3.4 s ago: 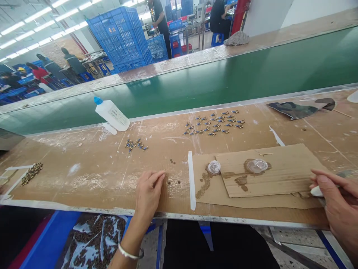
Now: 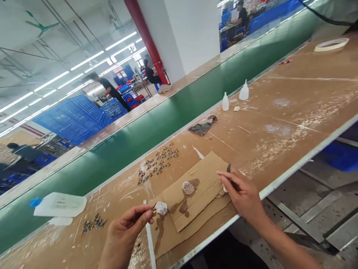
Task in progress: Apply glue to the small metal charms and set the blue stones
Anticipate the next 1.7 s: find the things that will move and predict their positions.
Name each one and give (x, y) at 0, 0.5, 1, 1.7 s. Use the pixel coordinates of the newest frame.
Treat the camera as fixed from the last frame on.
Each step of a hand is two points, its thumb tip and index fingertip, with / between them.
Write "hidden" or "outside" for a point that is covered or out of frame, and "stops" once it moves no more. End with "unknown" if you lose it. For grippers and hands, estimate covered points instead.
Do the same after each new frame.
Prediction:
small metal charm: (154, 211) (161, 198) (181, 188) (192, 183)
thin wooden picker pencil: (228, 176) (229, 174) (232, 173) (235, 171)
small dark blade tool with white end: (228, 176) (231, 172) (233, 170) (236, 168)
left hand: (153, 213)/(152, 209) (163, 200)/(160, 199) (181, 190)/(179, 191) (191, 182)/(189, 187)
right hand: (224, 177)/(217, 174) (228, 176)/(218, 172) (229, 174)/(221, 171) (233, 173)/(224, 170)

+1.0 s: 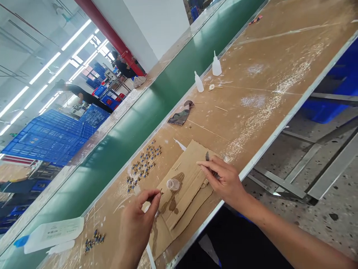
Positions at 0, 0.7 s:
small metal charm: (161, 192) (172, 184)
left hand: (160, 195)/(160, 195) (170, 184)/(170, 188)

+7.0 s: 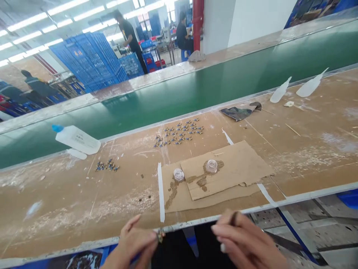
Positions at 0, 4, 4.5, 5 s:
small metal charm: hidden (118, 186) (174, 172) (225, 158)
thin wooden picker pencil: (227, 230) hidden (269, 169) (272, 168)
small dark blade tool with white end: (231, 226) hidden (272, 168) (274, 165)

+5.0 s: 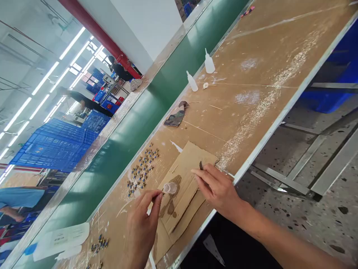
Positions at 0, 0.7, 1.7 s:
small metal charm: (163, 191) (169, 187) (127, 241)
left hand: (164, 197)/(164, 195) (170, 191)/(169, 190) (126, 248)/(124, 247)

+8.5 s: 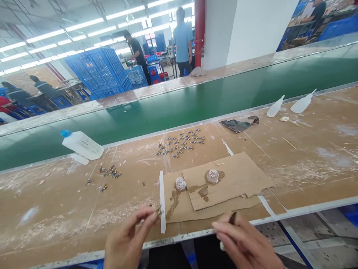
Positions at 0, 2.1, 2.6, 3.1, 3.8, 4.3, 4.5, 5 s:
small metal charm: hidden hidden (124, 194) (193, 183) (225, 167) (226, 166) (227, 166) (198, 176)
thin wooden picker pencil: (227, 228) hidden (257, 186) (263, 184) (270, 183) stops
small dark blade tool with white end: (230, 225) hidden (257, 185) (265, 180) (271, 178) (274, 177) (273, 177) (274, 181)
left hand: (155, 214)/(155, 212) (103, 187)/(104, 188) (124, 199)/(118, 194) (192, 187)/(187, 182) (228, 167)/(219, 170) (230, 167)/(221, 170) (231, 168)/(222, 170) (202, 179)/(189, 176)

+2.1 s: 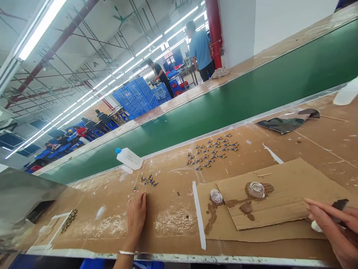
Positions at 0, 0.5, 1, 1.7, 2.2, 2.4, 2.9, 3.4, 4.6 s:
small metal charm: hidden (165, 203) (232, 198) (272, 180) (274, 179) (276, 180) (237, 190) (185, 219) (189, 213)
thin wooden picker pencil: hidden (332, 209) (345, 207) outside outside outside outside (339, 210) (327, 208)
small dark blade tool with white end: hidden (333, 209) (348, 202) outside outside outside outside (342, 208) (333, 208)
left hand: (147, 194)/(148, 196) (166, 208)/(160, 202) (231, 203)/(224, 196) (277, 181)/(265, 184) (280, 181)/(267, 183) (282, 183)/(269, 184) (242, 194)/(226, 189) (186, 222)/(179, 220) (188, 216)/(186, 216)

